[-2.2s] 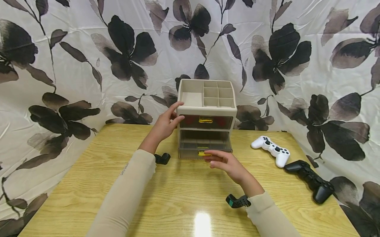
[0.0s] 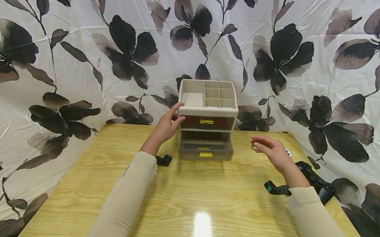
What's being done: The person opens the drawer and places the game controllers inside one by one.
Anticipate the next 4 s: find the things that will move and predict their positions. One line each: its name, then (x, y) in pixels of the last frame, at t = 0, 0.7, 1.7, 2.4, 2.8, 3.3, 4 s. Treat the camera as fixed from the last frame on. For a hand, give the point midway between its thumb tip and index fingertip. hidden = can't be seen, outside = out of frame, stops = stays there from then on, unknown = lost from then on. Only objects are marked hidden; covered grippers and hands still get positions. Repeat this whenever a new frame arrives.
white game controller: (287, 153) (287, 153) (270, 146) (271, 147) (271, 147) (271, 149) (269, 150)
right hand: (246, 140) (254, 139) (261, 142) (265, 145) (266, 147) stops

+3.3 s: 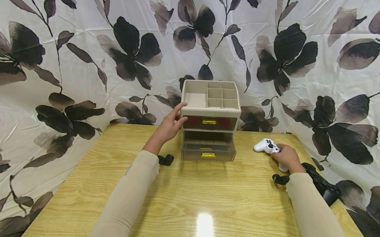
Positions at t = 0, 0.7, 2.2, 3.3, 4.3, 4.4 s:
white game controller: (274, 149) (272, 150) (254, 140) (233, 136) hidden (224, 131)
right hand: (268, 149) (266, 149) (256, 137) (248, 130) (235, 126) (232, 126)

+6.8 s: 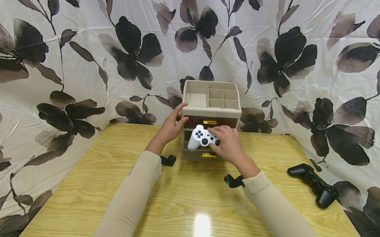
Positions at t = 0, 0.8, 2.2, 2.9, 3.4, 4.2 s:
white game controller: (207, 138) (208, 141) (207, 146) (208, 145) (212, 142) (212, 142)
right hand: (203, 136) (201, 140) (200, 145) (201, 143) (205, 142) (205, 154)

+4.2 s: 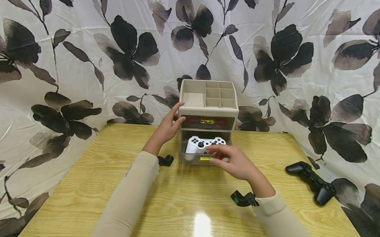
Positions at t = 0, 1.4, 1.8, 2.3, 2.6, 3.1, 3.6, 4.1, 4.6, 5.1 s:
translucent drawer with gold handle: (207, 155) (207, 155) (207, 155) (206, 152) (206, 151) (205, 148) (206, 145) (206, 141) (206, 138) (206, 136)
right hand: (202, 154) (205, 164) (204, 164) (203, 161) (204, 158) (203, 155) (202, 149) (202, 145) (202, 141) (201, 138)

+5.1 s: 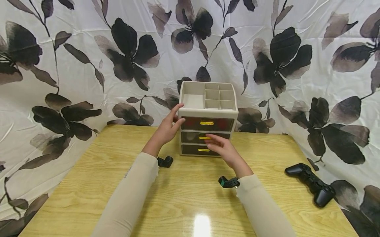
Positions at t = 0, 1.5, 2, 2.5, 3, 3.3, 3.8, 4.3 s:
right hand: (201, 139) (202, 146) (202, 149) (201, 148) (198, 149) (198, 150) (198, 151) (198, 154)

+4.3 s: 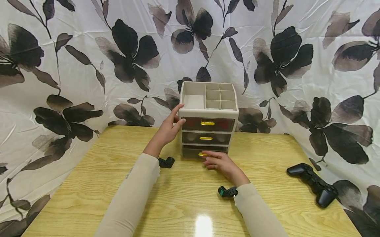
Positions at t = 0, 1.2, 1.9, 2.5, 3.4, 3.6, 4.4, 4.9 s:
translucent drawer with gold handle: (204, 153) (204, 159) (204, 163) stops
right hand: (199, 154) (199, 164) (200, 169) (199, 172) (207, 176) (211, 174) (236, 161) (249, 156)

